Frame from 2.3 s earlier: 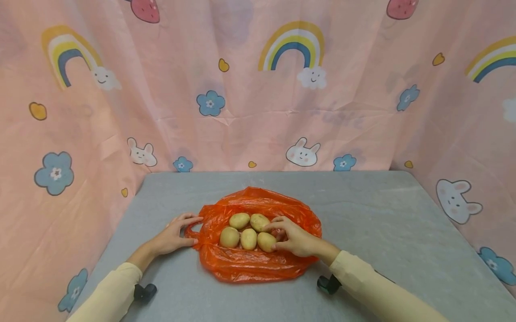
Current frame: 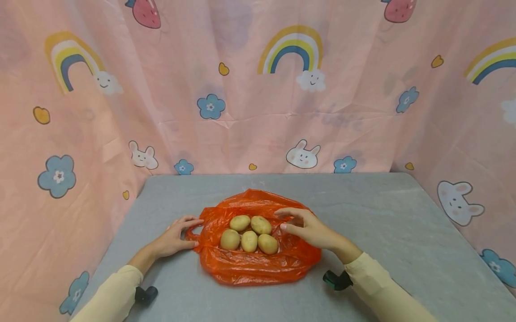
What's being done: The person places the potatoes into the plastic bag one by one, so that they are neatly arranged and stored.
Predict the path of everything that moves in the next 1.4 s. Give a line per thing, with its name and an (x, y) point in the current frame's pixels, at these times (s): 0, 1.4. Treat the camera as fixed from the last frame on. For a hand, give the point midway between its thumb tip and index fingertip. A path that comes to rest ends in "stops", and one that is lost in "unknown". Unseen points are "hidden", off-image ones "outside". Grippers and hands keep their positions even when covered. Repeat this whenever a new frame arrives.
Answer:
right hand: (285, 220) (297, 211)

